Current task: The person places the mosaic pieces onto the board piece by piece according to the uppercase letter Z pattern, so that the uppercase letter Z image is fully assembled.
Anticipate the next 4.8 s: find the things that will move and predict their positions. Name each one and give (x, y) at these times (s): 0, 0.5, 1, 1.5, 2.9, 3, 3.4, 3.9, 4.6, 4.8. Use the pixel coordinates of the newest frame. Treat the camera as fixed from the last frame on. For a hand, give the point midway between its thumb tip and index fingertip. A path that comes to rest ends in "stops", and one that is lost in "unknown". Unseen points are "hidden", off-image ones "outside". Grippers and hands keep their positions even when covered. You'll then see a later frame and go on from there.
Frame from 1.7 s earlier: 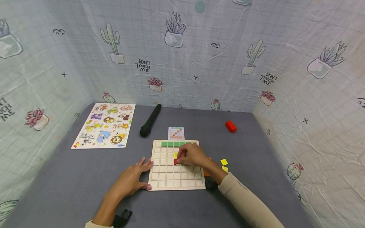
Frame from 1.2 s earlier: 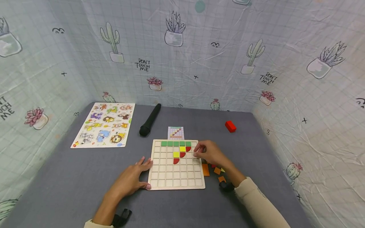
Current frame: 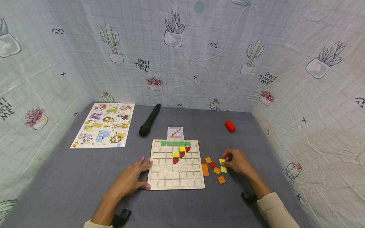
yellow square tile: (222, 161) (212, 157) (187, 160) (172, 161) stops
right hand: (221, 163) (209, 156) (186, 159) (171, 161) (168, 162) (169, 162) (182, 157) (207, 155) (214, 165) (212, 167)

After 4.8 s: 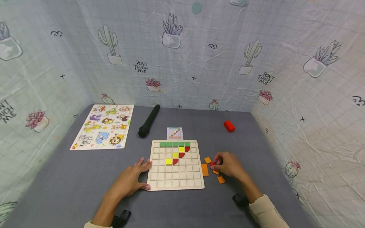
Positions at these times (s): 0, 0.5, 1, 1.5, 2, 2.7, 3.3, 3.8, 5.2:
red quarter-circle tile: (212, 165) (209, 161) (193, 160) (178, 166) (168, 169) stops
yellow square tile: (223, 169) (223, 169) (223, 169) (223, 169) (223, 169) (223, 169) hidden hidden (204, 167)
right hand: (212, 167) (210, 163) (194, 161) (177, 165) (166, 168) (176, 165) (203, 161) (218, 165) (204, 165)

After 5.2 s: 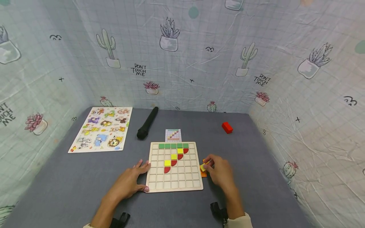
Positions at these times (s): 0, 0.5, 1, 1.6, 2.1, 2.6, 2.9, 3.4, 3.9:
yellow square tile: (203, 167) (189, 168) (170, 171) (160, 171) stops
right hand: (202, 166) (188, 168) (170, 170) (161, 170) (158, 172) (159, 172) (161, 170) (185, 164) (200, 168)

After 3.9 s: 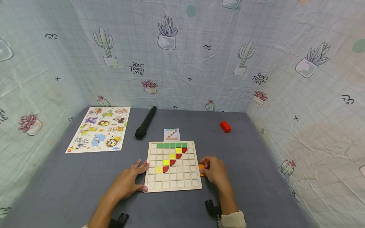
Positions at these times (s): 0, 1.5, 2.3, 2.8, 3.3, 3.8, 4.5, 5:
orange square tile: (201, 167) (179, 170) (158, 177) stops
orange square tile: (205, 160) (205, 160) (205, 160) (205, 160) (205, 160) (205, 160) (204, 161) (187, 165)
right hand: (199, 168) (178, 168) (157, 176) (166, 170) (197, 157) (203, 159) (201, 159) (186, 164)

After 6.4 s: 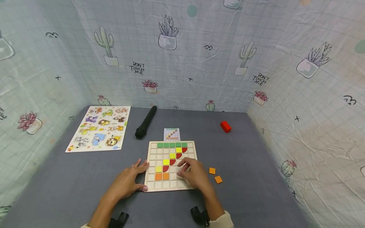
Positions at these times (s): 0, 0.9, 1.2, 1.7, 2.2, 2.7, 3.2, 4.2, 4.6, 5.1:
orange square tile: (204, 175) (203, 176) (204, 175) (190, 173) (175, 176) stops
orange square tile: (212, 170) (212, 170) (212, 170) (212, 170) (212, 170) (212, 170) (212, 171) (211, 171) (200, 173) (185, 174)
right hand: (176, 171) (202, 177) (202, 177) (189, 172) (174, 175) (173, 176) (191, 169) (208, 173) (198, 171) (185, 172)

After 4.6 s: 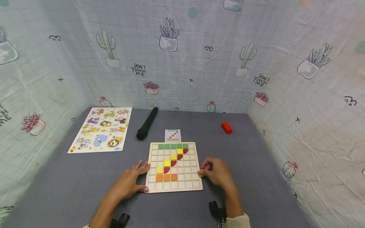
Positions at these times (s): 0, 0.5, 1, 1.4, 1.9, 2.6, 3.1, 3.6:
orange square tile: (201, 174) (186, 175) (181, 177) stops
orange square tile: (220, 181) (220, 181) (220, 181) (220, 181) (219, 181) (201, 177) (187, 177) (187, 179)
right hand: (199, 172) (186, 173) (181, 176) (184, 177) (217, 180) (199, 175) (186, 176) (186, 178)

